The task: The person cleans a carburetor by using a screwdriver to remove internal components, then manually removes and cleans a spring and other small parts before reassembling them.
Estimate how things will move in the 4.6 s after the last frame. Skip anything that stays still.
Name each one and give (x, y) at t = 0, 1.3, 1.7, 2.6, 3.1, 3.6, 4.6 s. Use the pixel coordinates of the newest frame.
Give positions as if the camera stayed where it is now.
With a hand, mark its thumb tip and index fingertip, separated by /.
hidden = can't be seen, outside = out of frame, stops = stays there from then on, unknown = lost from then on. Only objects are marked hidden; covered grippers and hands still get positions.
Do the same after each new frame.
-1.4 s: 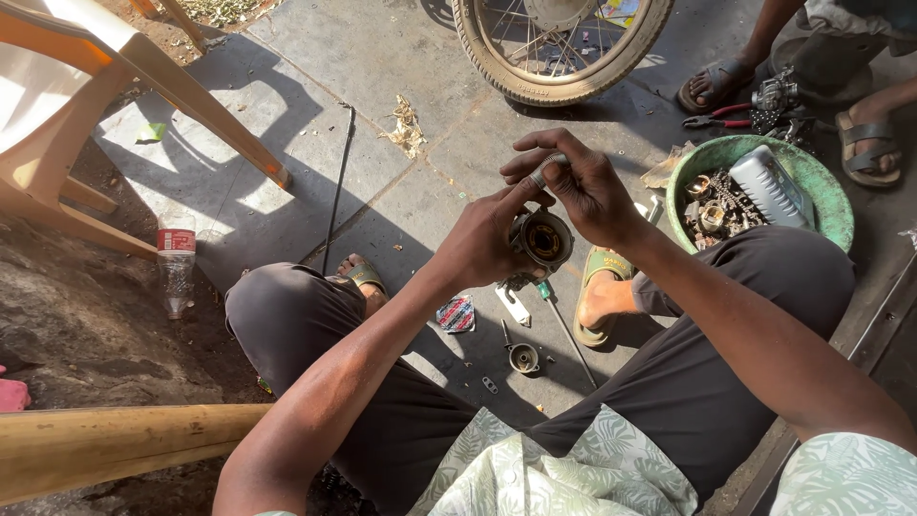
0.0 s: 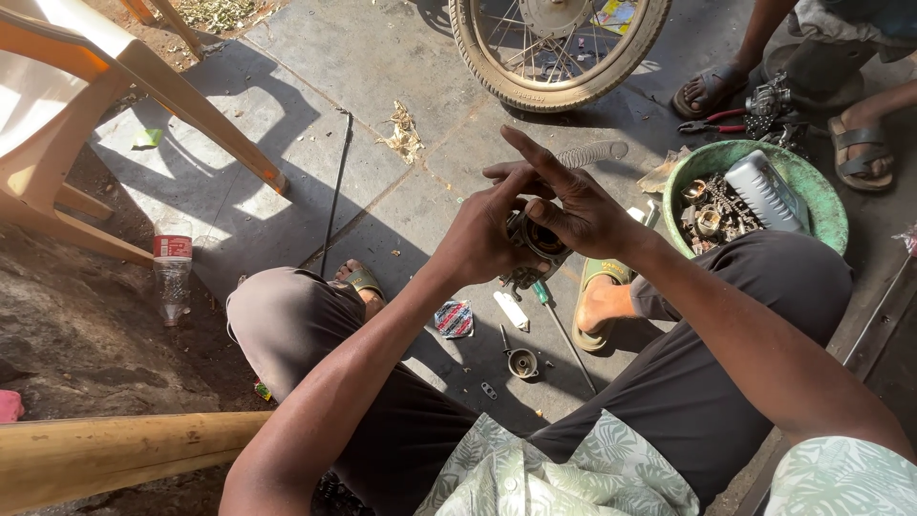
metal carburetor body: (536, 241) (516, 213) (509, 213) (522, 213) (512, 209) (516, 200) (562, 184)
long coil spring: (580, 156) (538, 149) (502, 146) (520, 162) (516, 171) (502, 148) (555, 114)
left hand: (546, 265)/(548, 167) (538, 232)/(489, 162) (532, 219)/(471, 159) (538, 232)/(498, 151) (533, 216)/(486, 151) (542, 209)/(487, 146) (574, 194)/(522, 114)
right hand: (541, 213)/(509, 131) (529, 207)/(527, 114) (533, 216)/(508, 193) (538, 231)/(514, 191) (530, 236)/(501, 185) (530, 230)/(508, 151) (558, 236)/(543, 151)

